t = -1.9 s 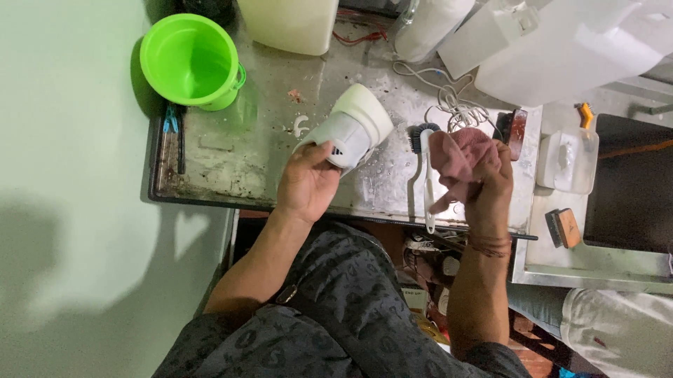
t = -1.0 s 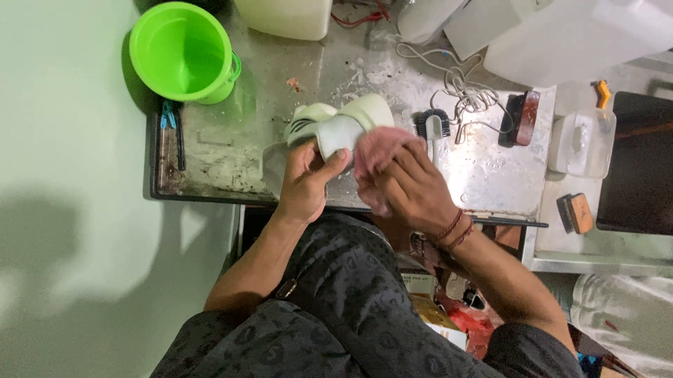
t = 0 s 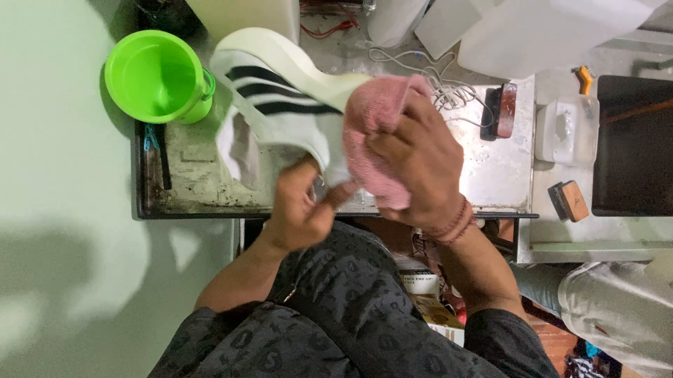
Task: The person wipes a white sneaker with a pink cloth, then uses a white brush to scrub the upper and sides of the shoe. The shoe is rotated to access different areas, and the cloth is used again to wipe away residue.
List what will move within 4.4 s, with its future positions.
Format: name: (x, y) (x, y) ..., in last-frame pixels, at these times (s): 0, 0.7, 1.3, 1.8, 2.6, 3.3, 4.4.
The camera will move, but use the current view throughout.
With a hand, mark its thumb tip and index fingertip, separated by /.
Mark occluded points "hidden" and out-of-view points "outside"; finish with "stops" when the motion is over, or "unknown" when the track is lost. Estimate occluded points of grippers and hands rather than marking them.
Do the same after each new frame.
white sneaker with black stripes: (289, 100) (334, 114) (324, 101) (327, 105) (329, 84) (294, 99) (308, 129)
pink cloth: (379, 131) (415, 124) (386, 165) (368, 116) (327, 137) (335, 143) (373, 171)
left hand: (350, 183)/(347, 170) (309, 117)/(321, 121) (305, 116)/(320, 114) (320, 122)/(318, 131) (280, 105)/(301, 100) (237, 96)/(266, 78) (254, 96)/(273, 92)
right hand: (373, 180)/(382, 141) (376, 154)/(372, 133) (378, 182)/(373, 167) (350, 140)/(360, 125) (311, 165)/(314, 152) (321, 163)/(319, 147) (357, 177)/(372, 157)

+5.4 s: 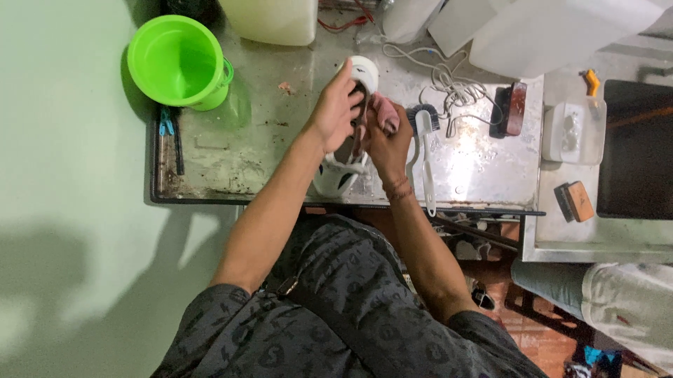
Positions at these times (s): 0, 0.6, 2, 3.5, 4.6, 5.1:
white sneaker with black stripes: (349, 131) (342, 117) (325, 124) (327, 111) (303, 111) (304, 115)
pink cloth: (384, 116) (402, 112) (348, 144) (316, 132) (329, 97) (348, 102)
left hand: (346, 65)/(354, 80) (421, 158)/(428, 113) (303, 143)/(296, 134) (310, 115)/(301, 81) (304, 115)/(313, 107) (319, 135)/(321, 128)
right hand: (370, 113)/(378, 103) (444, 105)/(422, 98) (351, 154)/(352, 141) (313, 121)/(309, 115) (317, 96)/(321, 100) (323, 101)/(341, 94)

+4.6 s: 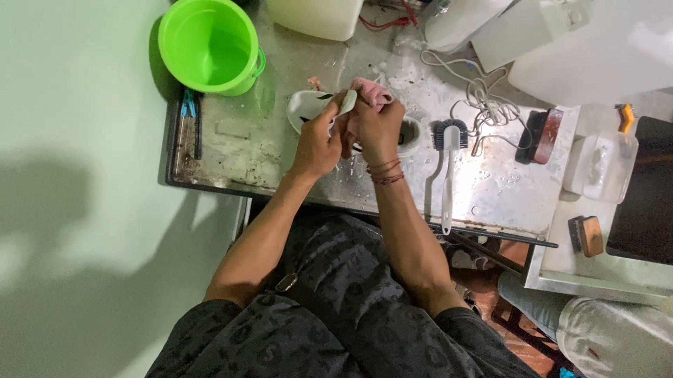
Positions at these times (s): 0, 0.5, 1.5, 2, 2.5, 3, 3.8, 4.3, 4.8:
white sneaker with black stripes: (342, 116) (340, 118) (354, 154) (388, 143) (390, 146) (390, 140) (377, 136) (370, 122) (359, 116)
pink cloth: (366, 100) (385, 107) (448, 88) (404, 136) (467, 134) (408, 128) (388, 146) (433, 124) (392, 140)
left hand: (340, 117)/(351, 111) (349, 137)/(352, 130) (368, 140)/(350, 142) (393, 123)/(390, 146) (398, 107)/(417, 113) (404, 101)/(399, 130) (401, 107)/(415, 120) (387, 91)/(396, 109) (348, 98)/(358, 107)
right hand: (353, 96)/(357, 102) (359, 102)/(378, 98) (446, 70)/(445, 65) (382, 148)/(391, 127) (463, 139)/(462, 131) (389, 119)/(407, 105) (368, 160)/(395, 132) (424, 110)/(417, 105) (370, 130)/(395, 130)

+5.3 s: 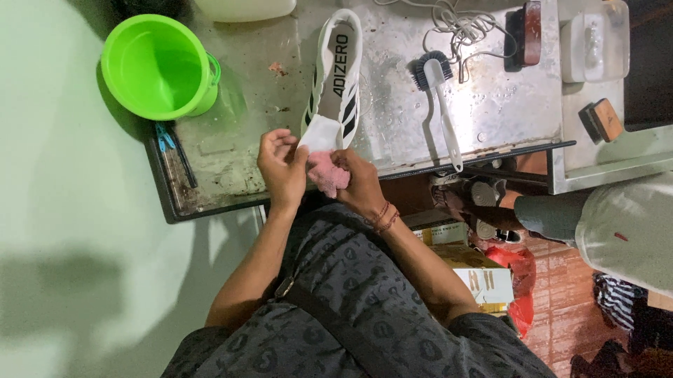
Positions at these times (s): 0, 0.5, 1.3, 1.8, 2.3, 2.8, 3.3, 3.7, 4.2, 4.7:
white sneaker with black stripes: (332, 89) (333, 86) (333, 86) (334, 93) (386, 28) (402, 27) (391, 32) (373, 52) (335, 73) (343, 68)
pink cloth: (327, 173) (380, 106) (516, 90) (522, 97) stops
white long-handled brush: (442, 104) (442, 104) (442, 104) (442, 104) (442, 104) (442, 104) (442, 104) (442, 104) (445, 91) (584, 55)
left hand: (304, 145)/(285, 133) (421, 165)/(429, 131) (407, 140)/(404, 130) (379, 161)/(376, 157) (323, 111)/(320, 131) (381, 110)/(352, 87) (325, 114)/(331, 116) (357, 115)/(321, 80) (314, 88)/(312, 80) (328, 89)/(328, 72)
right hand: (327, 181)/(335, 160) (435, 91)/(403, 87) (523, 83)/(540, 79) (360, 49)/(358, 56) (439, 24)/outside (445, 31)/(464, 0) (446, 51)/(456, 27) (413, 43)/(417, 22) (428, 122)/(444, 107) (571, 102)/(571, 110)

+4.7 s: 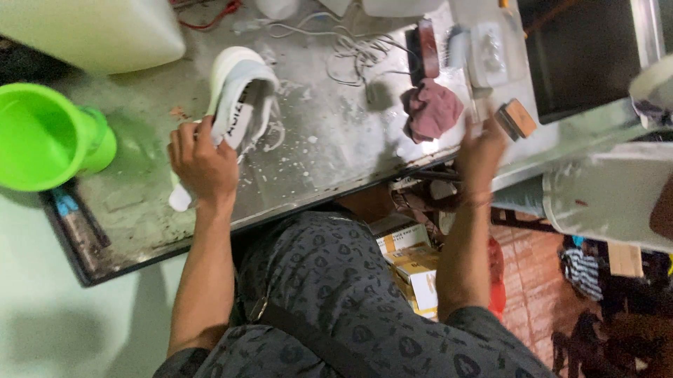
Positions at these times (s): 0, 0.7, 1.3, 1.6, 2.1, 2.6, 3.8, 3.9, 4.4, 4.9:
white sneaker with black stripes: (231, 110) (232, 110) (233, 140) (239, 139) (238, 135) (231, 129) (244, 126) (241, 125) (221, 115) (238, 105)
white long-handled brush: (463, 71) (496, 60) (524, 55) (406, 76) (268, 126) (265, 140) (261, 147) (256, 138) (246, 103) (251, 119)
left hand: (217, 134)/(211, 119) (216, 144)/(208, 119) (212, 130)/(227, 119) (227, 123)/(243, 119) (230, 114)/(247, 124) (213, 148)/(203, 132) (214, 154)/(207, 89) (212, 154)/(210, 89) (299, 177)/(286, 163) (305, 180)/(295, 171)
right hand: (464, 114)/(468, 121) (514, 76)/(511, 76) (530, 83)/(532, 75) (441, 105)/(442, 100) (297, 153)/(285, 141) (297, 153)/(287, 144) (281, 155)/(278, 157) (267, 148)/(268, 152) (259, 123)/(253, 123) (257, 147)/(258, 142)

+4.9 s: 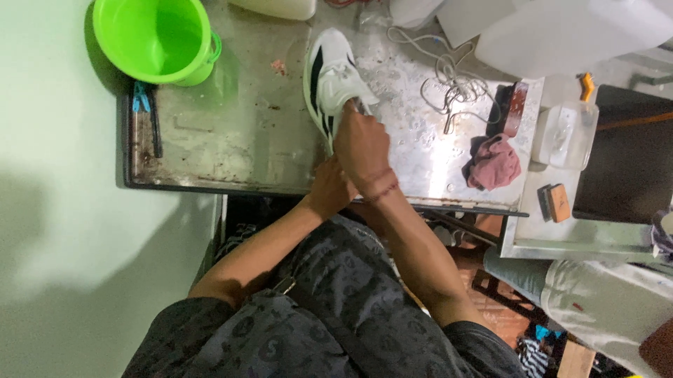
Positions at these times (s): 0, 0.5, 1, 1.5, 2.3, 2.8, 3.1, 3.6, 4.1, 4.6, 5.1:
white long-handled brush: (356, 105) (349, 127) (351, 104) (344, 127) (356, 102) (348, 123) (347, 115) (347, 115) (348, 115) (352, 108) (356, 101)
left hand: (361, 178)/(357, 166) (352, 171)/(350, 171) (352, 174)/(350, 176) (352, 175)/(349, 179) (355, 170)/(348, 176) (347, 166)/(349, 167) (350, 165)/(353, 157) (357, 167)/(354, 158) (367, 168)/(360, 157) (363, 169)/(355, 162) (365, 161)/(353, 160)
right hand: (348, 132)/(348, 127) (345, 147)/(349, 132) (342, 122)/(346, 110) (339, 138)/(342, 130) (343, 118)/(343, 108) (343, 134)/(342, 123) (345, 129)/(344, 119) (347, 109)/(348, 100) (341, 119)/(345, 116) (351, 106)/(349, 96) (352, 116)/(351, 104)

